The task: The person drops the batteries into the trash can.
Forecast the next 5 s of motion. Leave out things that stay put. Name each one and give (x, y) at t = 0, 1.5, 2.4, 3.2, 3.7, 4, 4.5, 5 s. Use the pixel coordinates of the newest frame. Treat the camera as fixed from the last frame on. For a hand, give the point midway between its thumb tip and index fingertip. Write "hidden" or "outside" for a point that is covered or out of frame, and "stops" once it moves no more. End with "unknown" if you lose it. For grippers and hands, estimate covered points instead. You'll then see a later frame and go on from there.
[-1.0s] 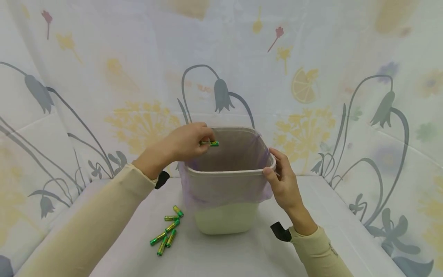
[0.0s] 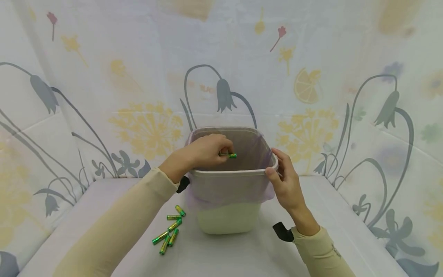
left hand: (231, 157) (230, 156) (193, 154) (178, 189) (170, 213) (164, 220) (164, 229) (167, 233)

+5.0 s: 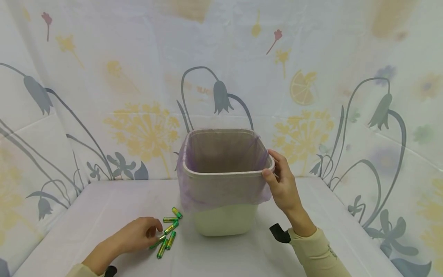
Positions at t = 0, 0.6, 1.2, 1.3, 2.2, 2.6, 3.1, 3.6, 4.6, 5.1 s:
green and gold battery: (158, 240) (158, 237) (156, 236) (156, 236) (153, 237) (149, 210) (154, 161) (187, 140) (219, 153) (220, 157)
left hand: (163, 235) (162, 236) (160, 236) (160, 237) (159, 236) (155, 211) (161, 163) (192, 142) (225, 155) (225, 158)

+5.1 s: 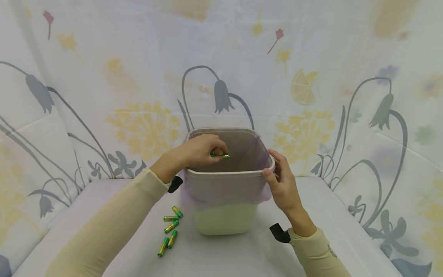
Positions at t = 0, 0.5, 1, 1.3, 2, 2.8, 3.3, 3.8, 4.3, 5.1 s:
left hand: (225, 158) (224, 161) (223, 159) (223, 157) (192, 149) (177, 195) (177, 220) (176, 234) (175, 238) (172, 242)

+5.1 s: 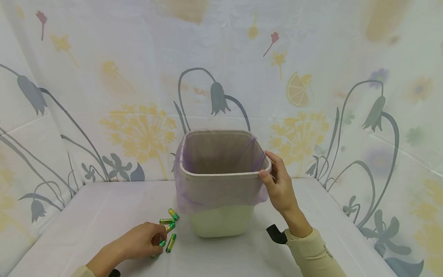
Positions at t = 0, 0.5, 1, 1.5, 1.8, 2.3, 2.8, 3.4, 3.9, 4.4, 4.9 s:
green and gold battery: (159, 248) (156, 246) (153, 246) (151, 243) (151, 233) (159, 195) (165, 158) (200, 142) (217, 147) (224, 153) (222, 157)
left hand: (168, 245) (161, 246) (158, 245) (156, 243) (155, 233) (162, 196) (168, 160) (201, 145) (219, 148) (226, 155) (224, 159)

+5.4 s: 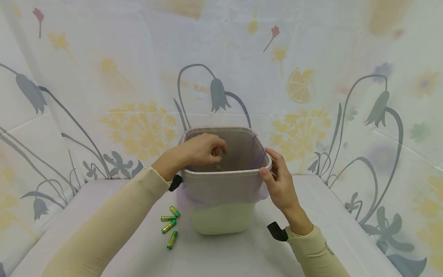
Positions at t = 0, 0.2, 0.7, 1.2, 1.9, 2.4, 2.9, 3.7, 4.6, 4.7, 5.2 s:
left hand: (225, 156) (225, 156) (225, 151) (212, 150) (180, 157) (172, 180) (177, 203) (176, 221) (174, 226) stops

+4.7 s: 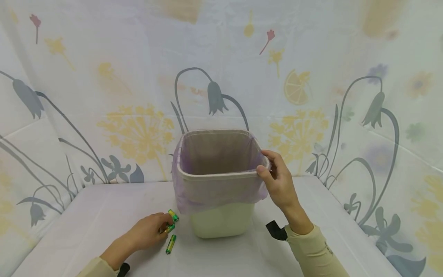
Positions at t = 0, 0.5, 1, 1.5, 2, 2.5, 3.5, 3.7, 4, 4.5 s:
green and gold battery: (167, 229) (167, 230) (166, 231) (165, 229) (160, 202) (160, 162) (214, 146) (218, 151) stops
left hand: (173, 230) (172, 230) (173, 230) (171, 228) (164, 201) (165, 162) (218, 148) (223, 151) (224, 154) (223, 156)

